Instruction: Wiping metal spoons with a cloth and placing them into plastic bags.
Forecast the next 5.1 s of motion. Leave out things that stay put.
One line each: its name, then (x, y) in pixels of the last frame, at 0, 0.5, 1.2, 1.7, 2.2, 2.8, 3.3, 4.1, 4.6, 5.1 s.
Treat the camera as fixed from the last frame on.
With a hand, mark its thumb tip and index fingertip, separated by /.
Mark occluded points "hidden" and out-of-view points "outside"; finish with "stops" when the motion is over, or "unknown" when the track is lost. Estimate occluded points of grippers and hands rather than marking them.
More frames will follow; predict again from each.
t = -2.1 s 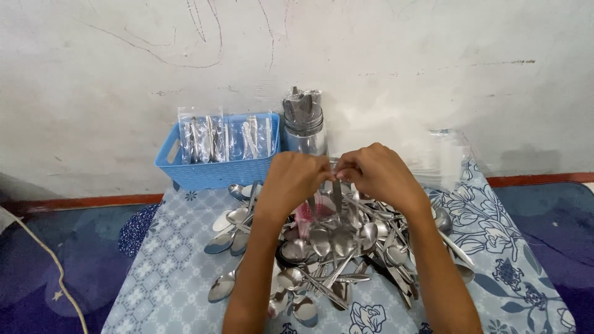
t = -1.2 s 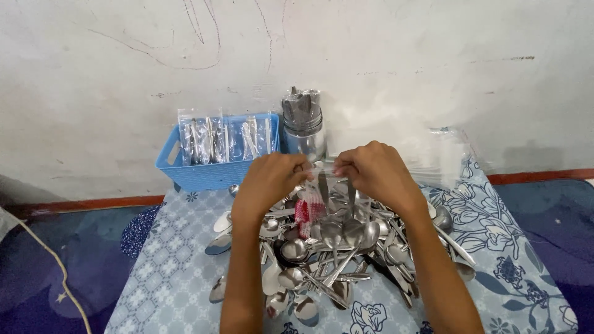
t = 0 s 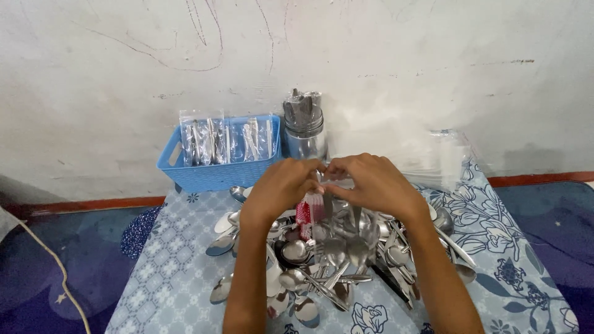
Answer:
clear zip bag with two spoons: (341, 224) (321, 223) (314, 221) (320, 214) (327, 216) (334, 212) (318, 217) (181, 109) (216, 141) (221, 142)
left hand: (313, 190)/(321, 174) (303, 187)/(301, 187) (310, 185)/(311, 180) (319, 179)/(324, 171) (327, 180)/(324, 175) (316, 181)/(314, 177) (302, 179)/(316, 164) (133, 105)/(137, 100) (193, 118)/(199, 119) (209, 116)/(211, 119)
right hand: (331, 190)/(335, 181) (338, 190)/(340, 186) (343, 190)/(347, 190) (346, 182)/(347, 186) (347, 177)/(343, 178) (338, 180)/(335, 181) (336, 187)/(332, 174) (360, 169)/(361, 148) (355, 179)/(353, 155) (354, 182)/(352, 160)

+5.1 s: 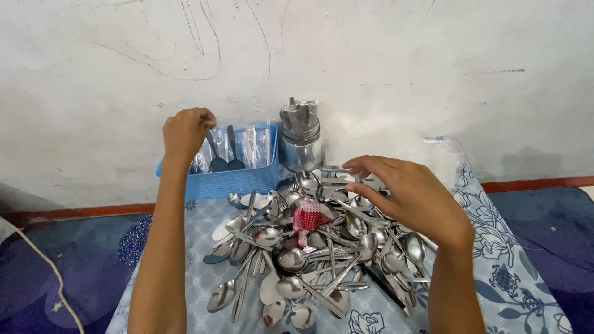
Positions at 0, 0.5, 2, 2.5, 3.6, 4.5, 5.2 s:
black spoon: (378, 278) (378, 278) (378, 278) (378, 278) (378, 278) (388, 295) (356, 255)
left hand: (209, 123)/(211, 125) (232, 147)/(219, 106) (299, 209)/(296, 199) (248, 189)/(245, 190) (262, 217)/(253, 206) (383, 298)/(390, 276) (365, 274)/(379, 257)
right hand: (350, 189)/(348, 167) (346, 193)/(345, 170) (373, 202)/(379, 191) (371, 199)/(378, 195) stops

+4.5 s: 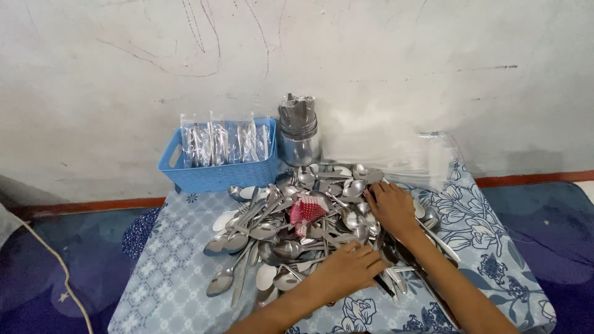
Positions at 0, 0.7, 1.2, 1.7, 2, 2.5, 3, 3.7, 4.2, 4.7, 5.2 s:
red and white checkered cloth: (306, 212) (306, 212) (306, 212) (306, 212) (312, 210) (305, 196) (313, 193) (322, 214) (301, 207) (296, 201) (286, 178)
black spoon: (380, 281) (349, 242) (327, 215) (348, 209) (354, 200) (360, 199) (360, 202) (355, 201) (352, 206) (350, 213) (343, 194)
left hand: (375, 285)/(382, 264) (357, 262)/(371, 245) (326, 230)/(337, 222) (338, 228)/(344, 220) (311, 220)/(303, 205) (297, 181)/(299, 182) (305, 194)/(307, 180) (322, 241)/(322, 201) (303, 193)/(300, 205) (290, 191)/(292, 189) (284, 179)/(281, 170)
right hand: (367, 192)/(375, 188) (367, 191)/(376, 188) (365, 192)/(357, 193) (344, 209)/(340, 205) (353, 199)/(352, 200) (352, 203)/(354, 199) (353, 200)/(354, 205) (350, 204)/(355, 209) (349, 206)/(353, 211) (346, 211)/(350, 214) (345, 193)/(340, 206)

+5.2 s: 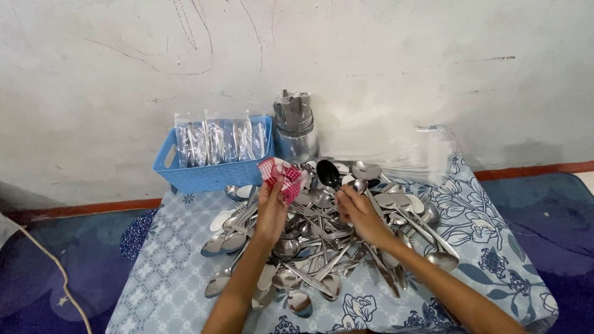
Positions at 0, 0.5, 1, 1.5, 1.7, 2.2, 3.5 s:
red and white checkered cloth: (282, 177) (308, 181) (316, 179) (316, 169) (316, 166) (304, 168) (309, 146)
black spoon: (341, 192) (332, 187) (332, 179) (323, 160) (326, 165) (328, 164) (332, 152)
left hand: (280, 179)/(277, 169) (291, 170)/(306, 162) (316, 175)/(325, 181) (315, 164)/(315, 151) (309, 169)/(316, 159) (310, 173)/(310, 157) (306, 141)/(309, 133)
right hand: (342, 191)/(337, 205) (332, 189)/(326, 201) (343, 185)/(336, 180) (330, 162)/(328, 162) (333, 169)/(333, 167) (339, 167)/(335, 165) (339, 156)/(340, 165)

